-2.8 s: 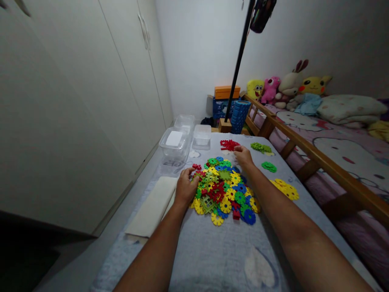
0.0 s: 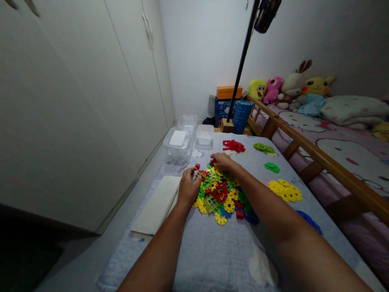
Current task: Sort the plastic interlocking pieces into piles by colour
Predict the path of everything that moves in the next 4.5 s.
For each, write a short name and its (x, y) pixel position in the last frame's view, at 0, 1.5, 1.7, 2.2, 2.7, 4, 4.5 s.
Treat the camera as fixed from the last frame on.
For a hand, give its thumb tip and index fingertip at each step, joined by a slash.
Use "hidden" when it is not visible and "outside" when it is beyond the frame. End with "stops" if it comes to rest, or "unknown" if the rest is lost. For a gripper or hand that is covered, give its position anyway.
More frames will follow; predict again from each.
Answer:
small red connector piece: (212, 163) (226, 150) hidden hidden hidden hidden hidden
small red connector block: (198, 166) (198, 166) (198, 166) (202, 160) (233, 150) hidden hidden
blue snowflake disc: (223, 159) (223, 159) (223, 159) (223, 159) (223, 159) (230, 162) (284, 194)
right hand: (215, 165)/(211, 159) (225, 147)/(228, 146) (213, 155)/(212, 153) (203, 163)/(201, 161) (231, 151)/(233, 147) (232, 160)/(229, 164) (285, 191)/(280, 191)

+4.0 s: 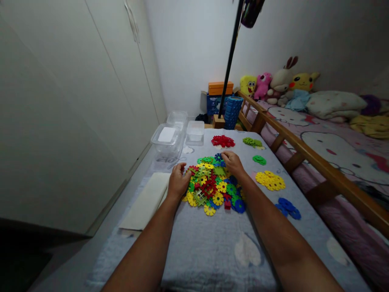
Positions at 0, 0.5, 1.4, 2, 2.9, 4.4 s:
blue snowflake disc: (219, 157) (268, 184) (281, 201) hidden hidden hidden
yellow snowflake disc: hidden (245, 194) (245, 194) (245, 193) (275, 180) hidden
blue snowflake disc: hidden hidden hidden hidden (239, 189) (246, 192)
right hand: (221, 155)/(219, 159) (269, 180)/(265, 181) (276, 203)/(271, 201) (248, 195)/(245, 192) (279, 180)/(276, 178) (252, 192)/(251, 191)

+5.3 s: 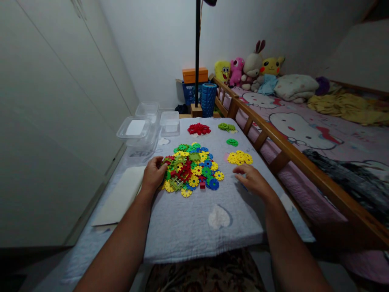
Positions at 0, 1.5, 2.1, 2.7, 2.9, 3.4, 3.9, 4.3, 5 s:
blue snowflake disc: hidden (208, 165) (208, 165) (210, 165) (216, 166) (241, 172) hidden hidden hidden
yellow snowflake disc: hidden hidden hidden hidden hidden (217, 165) (217, 165) (217, 165) (238, 156)
right hand: (236, 175)/(232, 174) (237, 159)/(238, 153) (228, 160)/(225, 156) (212, 165)/(212, 164) (217, 162)/(217, 162) (241, 168)/(239, 169) (235, 169)/(231, 169) (220, 167)/(216, 167) (242, 156)/(239, 155)

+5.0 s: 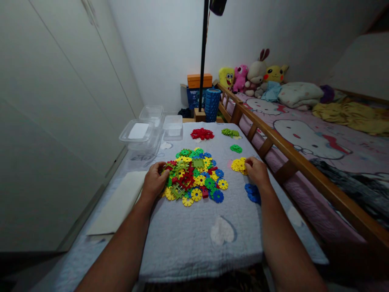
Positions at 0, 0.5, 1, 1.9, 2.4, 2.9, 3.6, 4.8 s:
yellow snowflake disc: (223, 185) (223, 185) (223, 185) (224, 184) (239, 167) (240, 166) hidden hidden
blue snowflake disc: hidden hidden hidden hidden (222, 184) (222, 184) (240, 178) hidden
right hand: (246, 164)/(243, 163) (223, 174)/(221, 171) (227, 170)/(226, 170) (232, 186)/(227, 183) (239, 174)/(236, 167) (241, 167)/(240, 163) (242, 183)/(237, 176) (193, 193)/(196, 174)

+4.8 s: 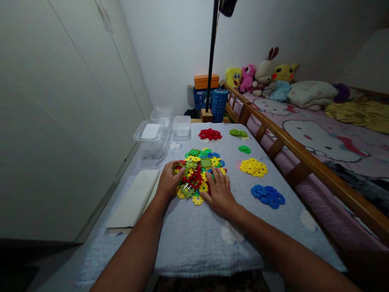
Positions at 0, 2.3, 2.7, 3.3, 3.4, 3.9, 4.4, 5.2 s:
yellow snowflake disc: hidden hidden hidden hidden hidden (213, 160) (213, 160) (244, 166)
right hand: (202, 192)/(205, 174) (245, 138)/(246, 137) (241, 152)/(245, 145) (239, 158)/(240, 155) (242, 161)/(244, 156) (238, 170)/(237, 156) (215, 163)/(214, 159) (245, 163)/(244, 163)

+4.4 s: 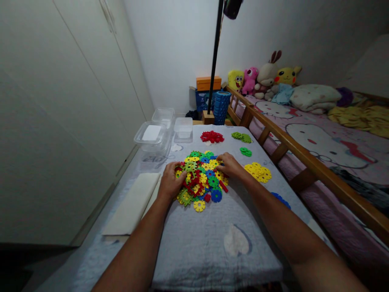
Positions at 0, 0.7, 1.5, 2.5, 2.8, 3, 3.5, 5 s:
yellow snowflake disc: (215, 164) (247, 170) hidden hidden hidden hidden hidden hidden
small red connector piece: (226, 176) (226, 176) (226, 174) (220, 139) (220, 138) (217, 138) (211, 138) hidden
right hand: (217, 167)/(216, 162) (249, 168)/(247, 168) (228, 175)/(226, 177) (221, 140)/(220, 140) (220, 140)/(219, 138) unknown

